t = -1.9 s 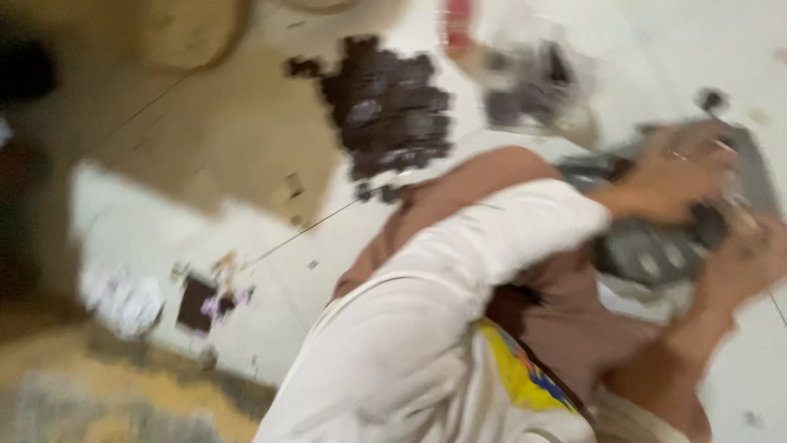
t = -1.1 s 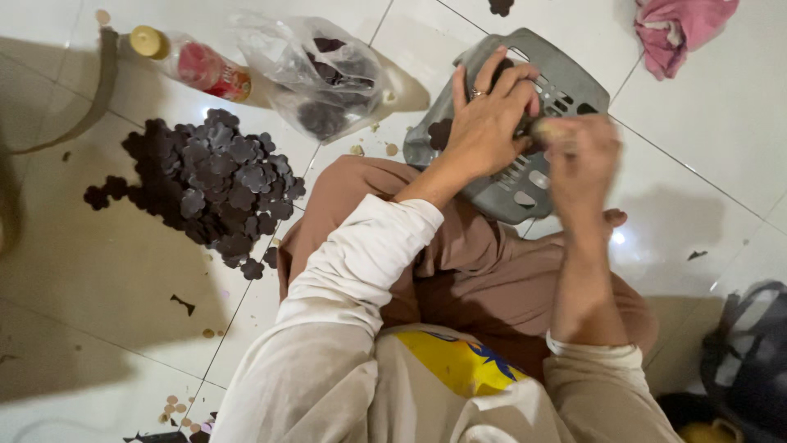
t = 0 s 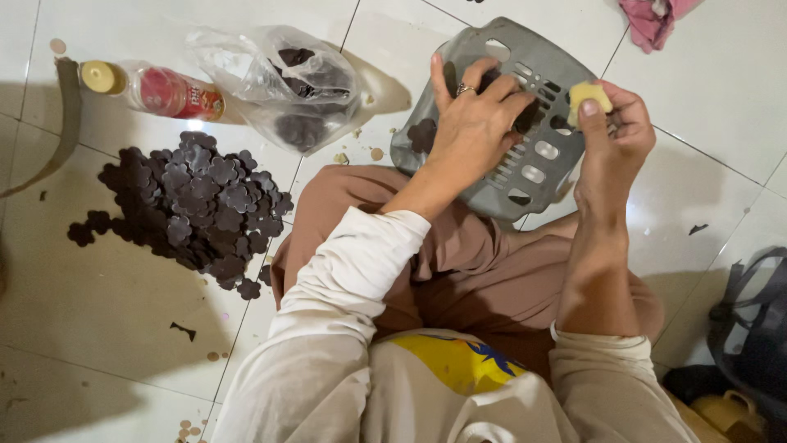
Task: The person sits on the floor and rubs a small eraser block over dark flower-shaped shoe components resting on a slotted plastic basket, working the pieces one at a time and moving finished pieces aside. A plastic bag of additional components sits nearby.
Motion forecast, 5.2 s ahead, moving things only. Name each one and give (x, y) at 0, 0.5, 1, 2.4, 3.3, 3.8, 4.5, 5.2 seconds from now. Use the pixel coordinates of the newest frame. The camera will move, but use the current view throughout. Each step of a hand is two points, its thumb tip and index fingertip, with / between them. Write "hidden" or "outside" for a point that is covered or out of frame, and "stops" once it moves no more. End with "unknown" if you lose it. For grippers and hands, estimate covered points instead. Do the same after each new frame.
small yellow eraser block: (588, 100) (594, 98) (542, 143) (569, 133) (585, 109) (570, 146) (584, 132) (585, 119)
dark flower-shaped piece: (525, 117) (518, 118) (521, 126) (534, 125) (539, 129) stops
left hand: (513, 140)/(529, 106) (532, 120)/(521, 120) (509, 109)/(506, 111) (524, 102)/(510, 103) (522, 142)/(519, 133) (524, 134)/(527, 126) (528, 130)/(530, 124) (526, 148)/(540, 121)
right hand: (588, 101)/(597, 87) (591, 101)/(606, 84) (537, 146)/(541, 136) (565, 133)/(570, 128) (583, 115)/(594, 105) (563, 144)/(567, 141) (580, 133)/(586, 122) (583, 124)/(592, 112)

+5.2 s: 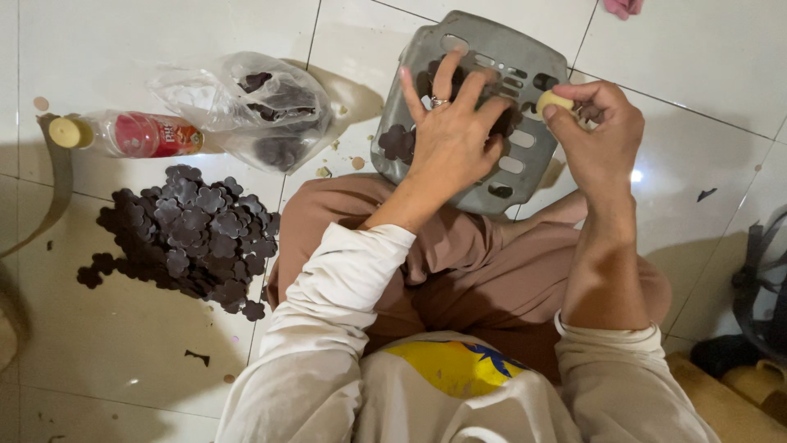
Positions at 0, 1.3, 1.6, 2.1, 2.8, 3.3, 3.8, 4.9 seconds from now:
small yellow eraser block: (552, 103) (552, 114) (524, 115) (515, 123) (511, 146) (520, 124) (528, 123) (525, 165)
dark flower-shaped piece: (507, 121) (505, 117) (500, 121) (495, 122) (502, 118) (498, 124) (501, 122) (254, 335)
left hand: (496, 141)/(505, 113) (486, 121)/(495, 104) (488, 115)/(493, 104) (482, 120)/(495, 107) (481, 120)/(498, 107) (482, 122)/(496, 111) (480, 121)/(494, 113) (253, 340)/(248, 330)
right hand: (551, 109)/(559, 96) (549, 113)/(551, 102) (516, 122)/(519, 116) (505, 127)/(510, 123) (503, 149)/(506, 137) (511, 127)/(518, 116) (525, 121)/(528, 110) (502, 163)/(502, 150)

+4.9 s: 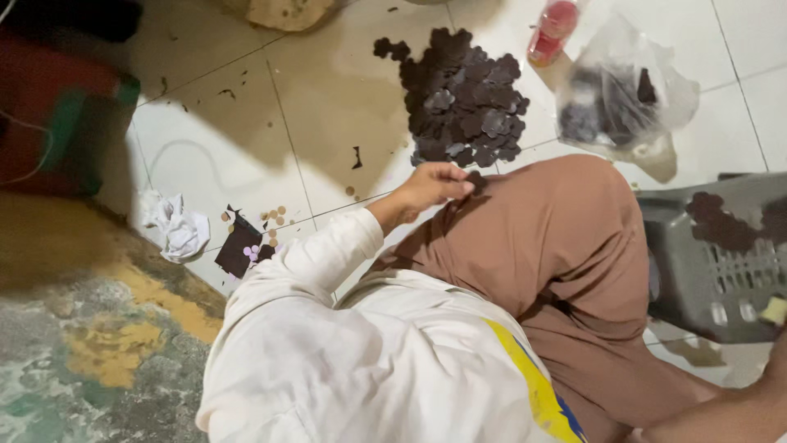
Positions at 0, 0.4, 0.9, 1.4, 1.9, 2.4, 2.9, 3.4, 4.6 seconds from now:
small yellow eraser block: (775, 311) outside outside outside outside outside outside outside outside
dark flower-shaped piece: hidden (472, 131) (721, 216) outside outside outside outside outside outside
left hand: (474, 185)/(473, 177) (486, 145)/(487, 109) (691, 225)/(743, 187) (781, 264)/outside outside outside outside outside outside
right hand: (762, 291)/(765, 286) outside outside outside outside outside outside outside outside

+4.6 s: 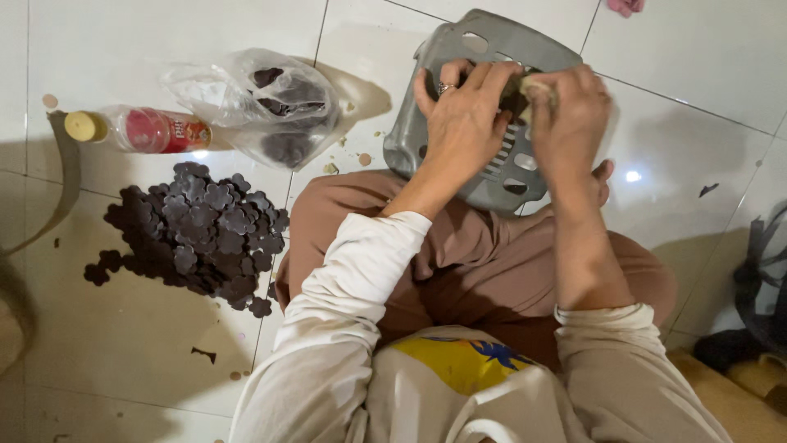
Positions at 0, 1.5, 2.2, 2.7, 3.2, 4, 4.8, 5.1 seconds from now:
small yellow eraser block: (535, 90) (530, 144) (525, 139) (526, 115) (538, 137) (545, 117) (529, 143) (523, 152)
dark flower-shaped piece: (513, 101) (522, 108) (522, 107) (513, 110) (523, 114) (517, 116) (508, 117) (517, 119)
left hand: (498, 115)/(516, 71) (502, 112)/(520, 95) (508, 113)/(520, 92) (510, 108)/(519, 90) (505, 114)/(520, 98) stops
right hand: (532, 92)/(536, 87) (539, 138)/(537, 128) (531, 145)/(528, 128) (523, 145)/(522, 103) (555, 134)/(552, 118) (541, 129)/(542, 106) (517, 133)/(516, 120) (522, 148)/(515, 136)

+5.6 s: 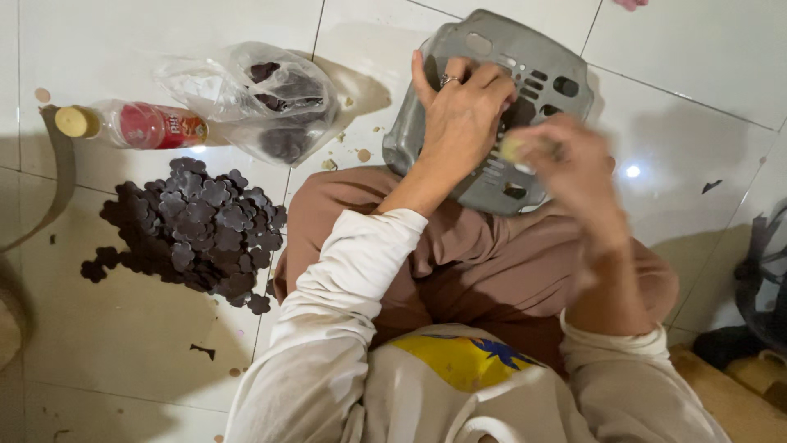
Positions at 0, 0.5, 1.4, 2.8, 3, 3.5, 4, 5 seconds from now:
small yellow eraser block: (516, 148) (570, 97) (543, 117) (537, 124) (546, 139) (532, 137) (531, 155) (562, 125)
left hand: (495, 97)/(505, 102) (502, 119)/(520, 104) (503, 122)/(503, 119) (503, 106)/(505, 108) stops
right hand: (524, 149)/(520, 135) (576, 102)/(581, 85) (546, 114)/(540, 109) (536, 125)/(533, 111) (543, 144)/(542, 135) (524, 134)/(528, 121) (523, 155)/(523, 144) (564, 125)/(560, 121)

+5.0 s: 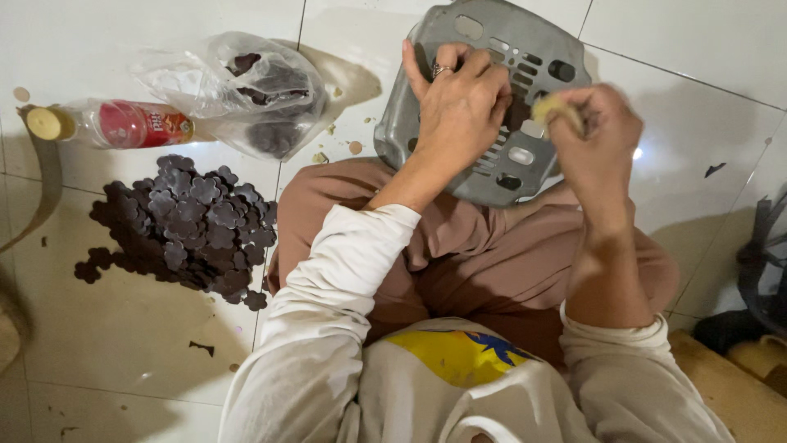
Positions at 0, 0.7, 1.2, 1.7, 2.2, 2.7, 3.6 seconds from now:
small yellow eraser block: (556, 112) (528, 139) (512, 138) (520, 113) (579, 95) (545, 93) (525, 132)
left hand: (497, 98)/(498, 102) (499, 102)/(498, 102) (498, 98)/(499, 100) (499, 93)/(501, 94) (505, 109)/(517, 95) (507, 128)/(508, 93) (501, 100)/(501, 104)
right hand: (558, 113)/(554, 108) (542, 136)/(532, 132) (510, 138)/(511, 125) (517, 116)/(518, 102) (591, 95)/(587, 82) (554, 97)/(558, 80) (522, 134)/(517, 120)

